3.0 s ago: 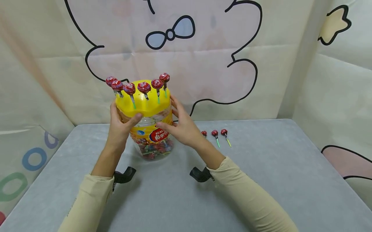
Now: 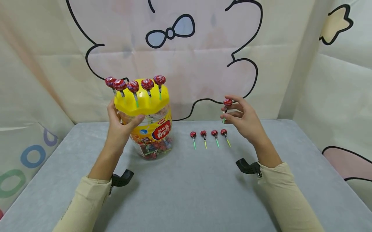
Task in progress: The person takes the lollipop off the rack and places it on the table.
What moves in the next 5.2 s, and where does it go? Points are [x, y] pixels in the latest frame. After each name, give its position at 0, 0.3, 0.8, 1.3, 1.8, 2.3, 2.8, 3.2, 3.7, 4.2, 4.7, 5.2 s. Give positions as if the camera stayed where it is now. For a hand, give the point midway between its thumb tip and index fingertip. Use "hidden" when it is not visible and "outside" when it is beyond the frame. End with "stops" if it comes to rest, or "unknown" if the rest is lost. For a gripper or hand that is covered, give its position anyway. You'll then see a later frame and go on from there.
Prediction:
red lollipop with green stick: [227, 107] [229, 108] [236, 112] [240, 115] [239, 121] [238, 125] [237, 131] [235, 135] [234, 135] stops
right hand: [226, 107] [229, 107] [237, 112] [241, 114] [240, 120] [240, 124] [239, 130] [240, 133] [237, 133] [219, 114] [164, 105] [164, 104]

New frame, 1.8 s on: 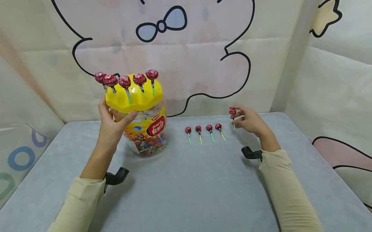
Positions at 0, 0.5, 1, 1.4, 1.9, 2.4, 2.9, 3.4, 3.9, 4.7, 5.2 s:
red lollipop with green stick: [233, 115] [232, 120] [232, 125] [230, 130] [229, 129] stops
red lollipop with green stick: [152, 80] [152, 80] [152, 80] [152, 80] [152, 80] [152, 80] [152, 80] [152, 80] [152, 80] [152, 80] [156, 68]
right hand: [235, 114] [234, 119] [233, 124] [235, 128] [231, 127] [213, 109] [157, 101] [158, 100] [160, 97] [162, 72] [158, 65]

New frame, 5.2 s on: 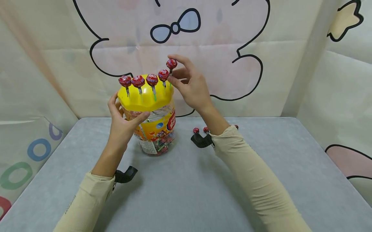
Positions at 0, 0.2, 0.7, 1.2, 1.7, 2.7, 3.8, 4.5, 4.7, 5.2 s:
red lollipop with green stick: [171, 70] [176, 67] [196, 88] [208, 104] [214, 111] [211, 113] [206, 129] [202, 140] [202, 143] [203, 148]
right hand: [170, 66] [175, 64] [193, 86] [207, 102] [213, 109] [212, 110] [205, 127] [201, 138] [201, 140] [202, 145]

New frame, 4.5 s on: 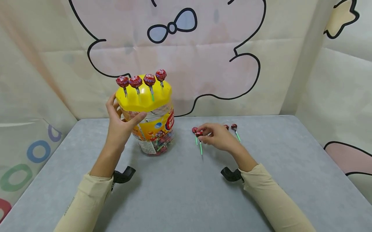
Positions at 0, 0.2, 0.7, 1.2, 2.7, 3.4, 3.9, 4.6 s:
red lollipop with green stick: [200, 139] [200, 142] [201, 147] [197, 148] stops
red lollipop with yellow stick: [162, 79] [162, 79] [162, 79] [162, 79] [162, 79] [162, 79] [162, 79] [161, 69]
right hand: [200, 137] [200, 140] [201, 144] [203, 143] [164, 103] [163, 103] [168, 72] [164, 69]

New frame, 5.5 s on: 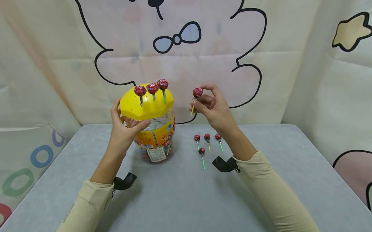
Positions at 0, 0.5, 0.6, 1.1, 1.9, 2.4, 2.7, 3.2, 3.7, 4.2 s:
red lollipop with yellow stick: [196, 98] [209, 108] [211, 110] [216, 117] [218, 117] [216, 123] [217, 125] [219, 125] [213, 135] [214, 144]
right hand: [197, 96] [210, 107] [212, 109] [217, 113] [220, 113] [218, 119] [219, 121] [220, 121] [214, 130] [214, 139]

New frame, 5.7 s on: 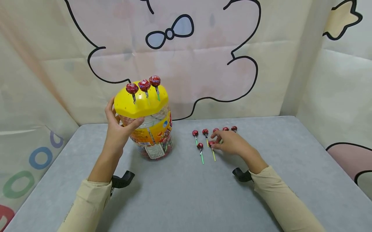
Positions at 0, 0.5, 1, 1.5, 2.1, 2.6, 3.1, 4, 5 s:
red lollipop with yellow stick: [213, 149] [205, 151] stops
red lollipop with green stick: [156, 86] [156, 86] [156, 86] [156, 86] [156, 86] [158, 80] [170, 81] [207, 121] [219, 127]
right hand: [214, 144] [176, 116] [161, 109] [163, 110] [166, 89] [158, 75] [170, 77] [208, 120] [219, 124]

